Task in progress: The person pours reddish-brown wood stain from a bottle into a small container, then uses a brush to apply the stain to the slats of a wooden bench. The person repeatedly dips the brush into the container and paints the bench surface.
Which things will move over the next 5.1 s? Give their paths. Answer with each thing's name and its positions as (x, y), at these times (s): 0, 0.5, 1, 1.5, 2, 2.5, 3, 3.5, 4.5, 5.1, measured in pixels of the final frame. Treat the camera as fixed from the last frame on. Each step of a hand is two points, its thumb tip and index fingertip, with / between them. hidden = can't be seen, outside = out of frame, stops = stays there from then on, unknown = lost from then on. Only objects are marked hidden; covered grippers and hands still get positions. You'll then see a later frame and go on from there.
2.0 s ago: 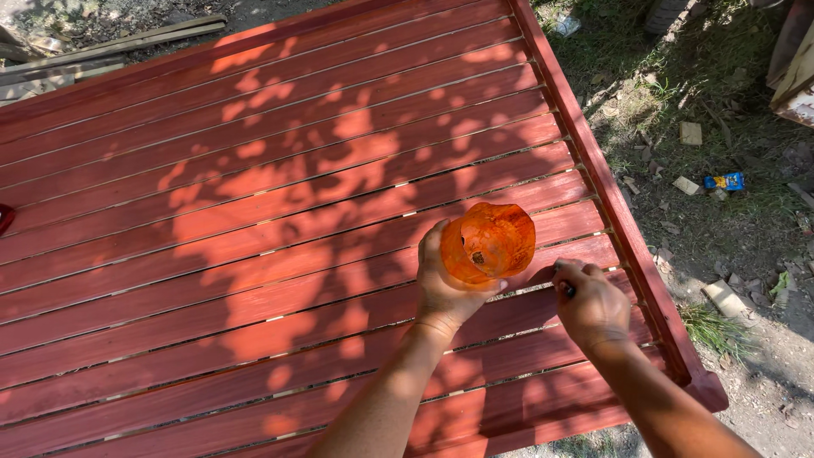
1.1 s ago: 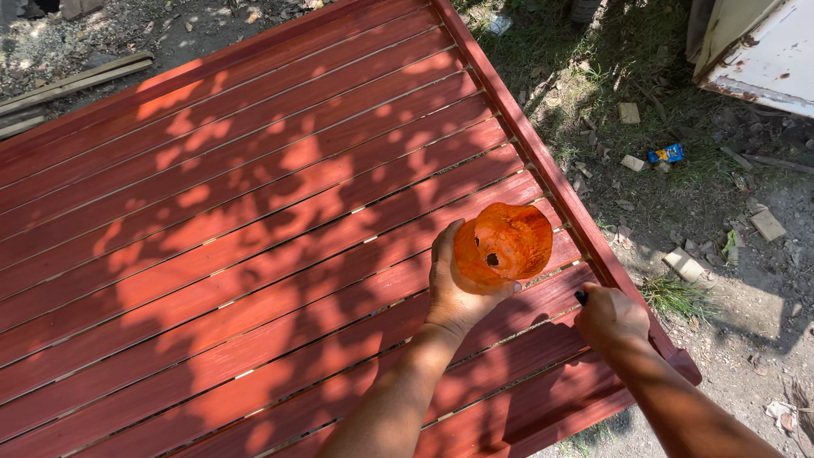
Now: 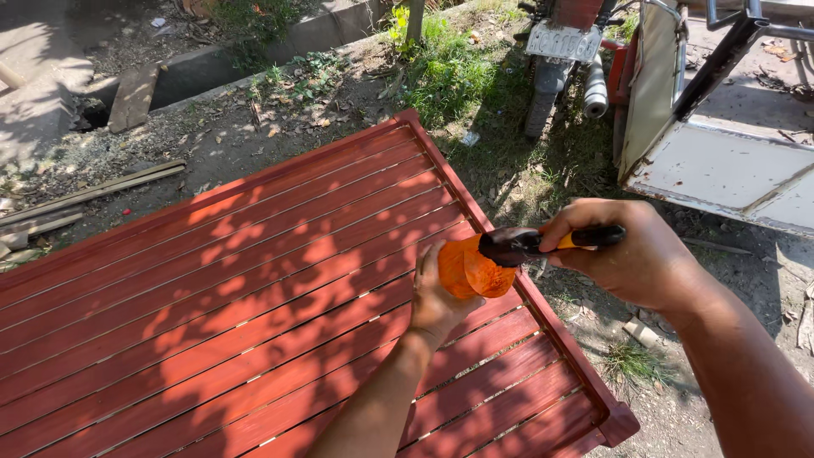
orange plastic stain cup: (473, 268) (560, 221) (592, 126) (463, 59) (409, 11) outside outside (183, 11) outside outside
black and yellow paintbrush: (549, 242) (604, 208) (658, 87) (513, 10) outside outside outside outside outside outside
left hand: (484, 295)/(444, 241) (572, 260)/(527, 190) (616, 163)/(551, 105) (498, 78)/(430, 42) (436, 34)/(373, 6) (358, 4)/outside (276, 0)/outside (218, 13)/(157, 27) (25, 40)/outside outside
right hand: (553, 262)/(546, 246) (604, 219)/(601, 197) (663, 104)/(646, 76) (521, 18)/outside outside outside outside outside outside outside

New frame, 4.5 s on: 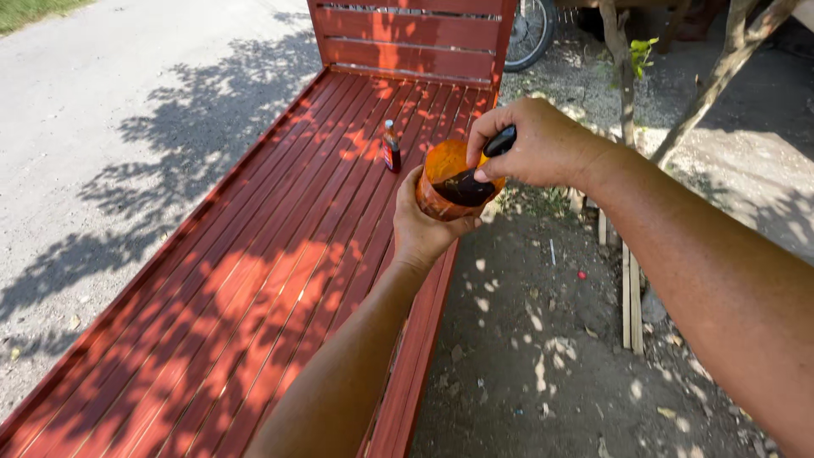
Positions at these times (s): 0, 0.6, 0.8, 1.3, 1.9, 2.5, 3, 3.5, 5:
orange plastic stain cup: (455, 182) (455, 89) (451, 77) (434, 42) (419, 50) (397, 90) (388, 125) (393, 150) (392, 130)
black and yellow paintbrush: (480, 168) (480, 57) (474, 36) (450, 8) (431, 20) (404, 58) (390, 106) (391, 126) (394, 132)
left hand: (482, 213)/(427, 162) (478, 116)/(432, 86) (471, 99)/(426, 74) (453, 53)/(417, 41) (438, 49)/(414, 53) (414, 96)/(387, 91) (380, 123)/(379, 127) (406, 156)/(383, 155) (402, 139)/(381, 137)
right hand: (483, 181)/(475, 166) (482, 70)/(474, 59) (473, 53)/(467, 44) (453, 20)/(447, 16) (432, 32)/(426, 29) (406, 68)/(402, 66) (393, 114)/(390, 112) (392, 131)/(389, 130) (396, 133)/(392, 127)

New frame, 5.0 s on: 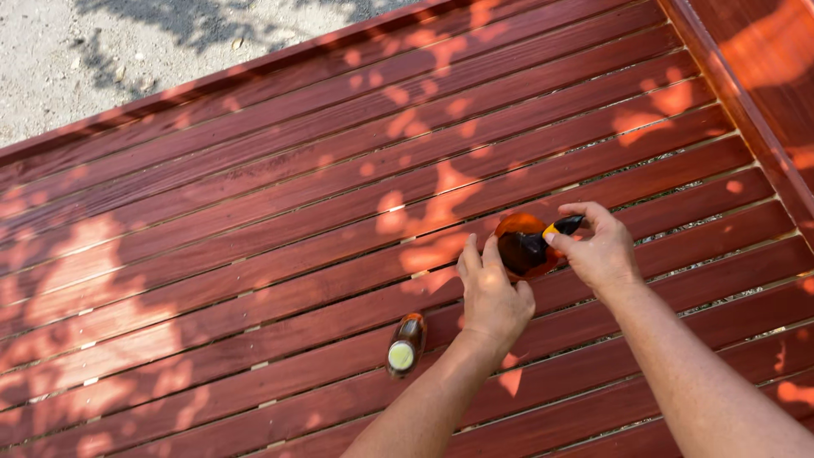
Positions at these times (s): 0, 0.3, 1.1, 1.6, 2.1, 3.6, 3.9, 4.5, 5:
glass bottle of wood stain: (407, 342) (407, 342) (435, 328) (486, 330) (549, 343) (581, 324) (579, 328) (573, 327) (569, 329)
white bottle cap: (401, 356) (401, 356) (446, 295) (479, 251) hidden (523, 219) (510, 218) (506, 225) (504, 231)
left hand: (519, 283)/(493, 233) (501, 288)/(479, 235) (441, 334)/(442, 321) (505, 263)/(510, 239) (555, 235)/(584, 226) (522, 224)/(529, 205) (511, 224)/(516, 200) (510, 231)/(515, 208) (513, 236)/(509, 216)
right hand: (550, 237)/(562, 212) (560, 233)/(578, 201) (446, 339)/(433, 292) (490, 330)/(486, 269) (521, 323)/(545, 265) (561, 336)/(581, 292) (557, 338)/(575, 294) (552, 340)/(571, 297) (548, 341)/(573, 293)

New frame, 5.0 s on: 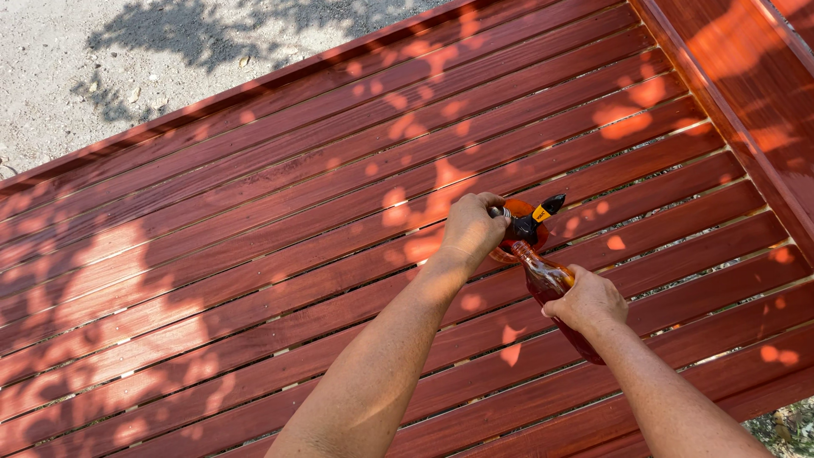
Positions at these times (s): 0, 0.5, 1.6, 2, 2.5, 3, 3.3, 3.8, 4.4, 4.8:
glass bottle of wood stain: (560, 298) (553, 287) (534, 283) (531, 263) (517, 264) (516, 266) (509, 269) (509, 269) (488, 262) (477, 260)
white bottle cap: (496, 211) (501, 227) (514, 221) (508, 210) (501, 204) (500, 209) (492, 216) (490, 222) (458, 210) (451, 207)
left hand: (506, 218)/(502, 202) (505, 236)/(513, 221) (523, 231)/(533, 216) (529, 215)/(514, 199) (527, 212)/(542, 195) (519, 228)/(516, 197) (513, 234)/(543, 199) (507, 222)/(514, 201) (481, 227)/(499, 198) (479, 220)/(468, 201)
right hand: (544, 316)/(566, 273) (532, 302)/(557, 268) (511, 292)/(530, 252) (509, 276)/(534, 240) (498, 272)/(516, 230) (495, 274)/(512, 234) (491, 279)/(509, 238) (489, 281)/(506, 240) (473, 274)/(486, 230) (464, 271)/(478, 229)

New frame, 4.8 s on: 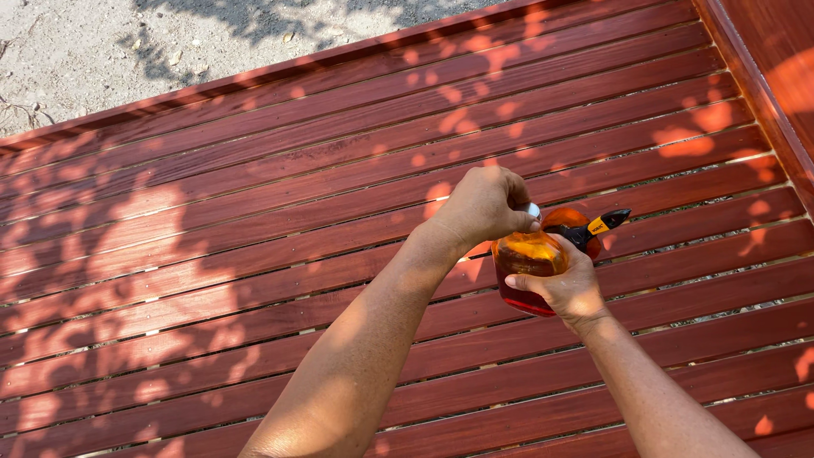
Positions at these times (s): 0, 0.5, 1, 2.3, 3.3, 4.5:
orange plastic stain cup: (571, 232) (571, 232) (571, 232) (571, 232) (579, 245) outside
black and yellow paintbrush: (590, 230) (590, 230) (590, 230) (590, 230) (594, 242) outside
glass bottle of wood stain: (532, 268) (508, 252) (391, 224) (315, 219) stops
white bottle cap: (532, 211) (501, 199) (361, 191) (290, 199) (290, 199) hidden
left hand: (537, 228)/(524, 207) (520, 259)/(517, 212) (405, 212)/(378, 189) (445, 259)/(412, 236) (577, 288)/(556, 222) outside
right hand: (510, 277)/(527, 237) (488, 268)/(504, 222) (467, 253)/(482, 217) (589, 197)/(609, 172) (600, 242)/(606, 239) outside

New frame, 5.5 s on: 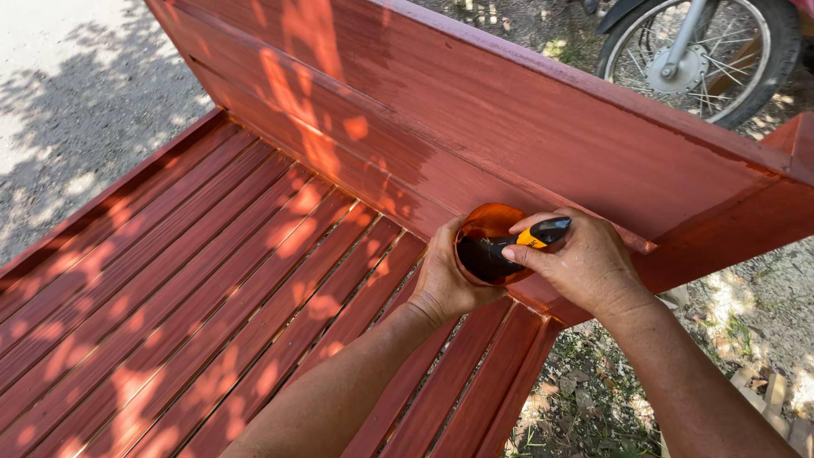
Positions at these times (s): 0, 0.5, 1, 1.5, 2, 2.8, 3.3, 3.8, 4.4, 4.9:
orange plastic stain cup: (493, 246) (481, 268) (445, 264) (437, 250) (427, 217) (438, 173) (378, 119) (367, 100) (424, 129) (373, 116)
black and yellow paintbrush: (518, 243) (511, 267) (488, 262) (480, 255) (480, 229) (468, 205) (453, 111) (451, 67) (712, 166) (490, 69)
left hand: (504, 295)/(468, 218) (505, 310)/(480, 216) (471, 304)/(470, 222) (469, 295)/(476, 220) (461, 261)/(472, 196) (467, 233)/(457, 142) (422, 168)/(426, 116) (406, 152)/(390, 104) (460, 180)/(426, 110) (412, 166)/(383, 109)
right hand: (506, 258)/(517, 233) (491, 287)/(502, 260) (470, 281)/(475, 260) (474, 273)/(467, 255) (478, 250)/(465, 230) (453, 225)/(450, 201) (454, 127)/(459, 105) (449, 84)/(461, 62) (716, 176)/(738, 163) (489, 79)/(502, 62)

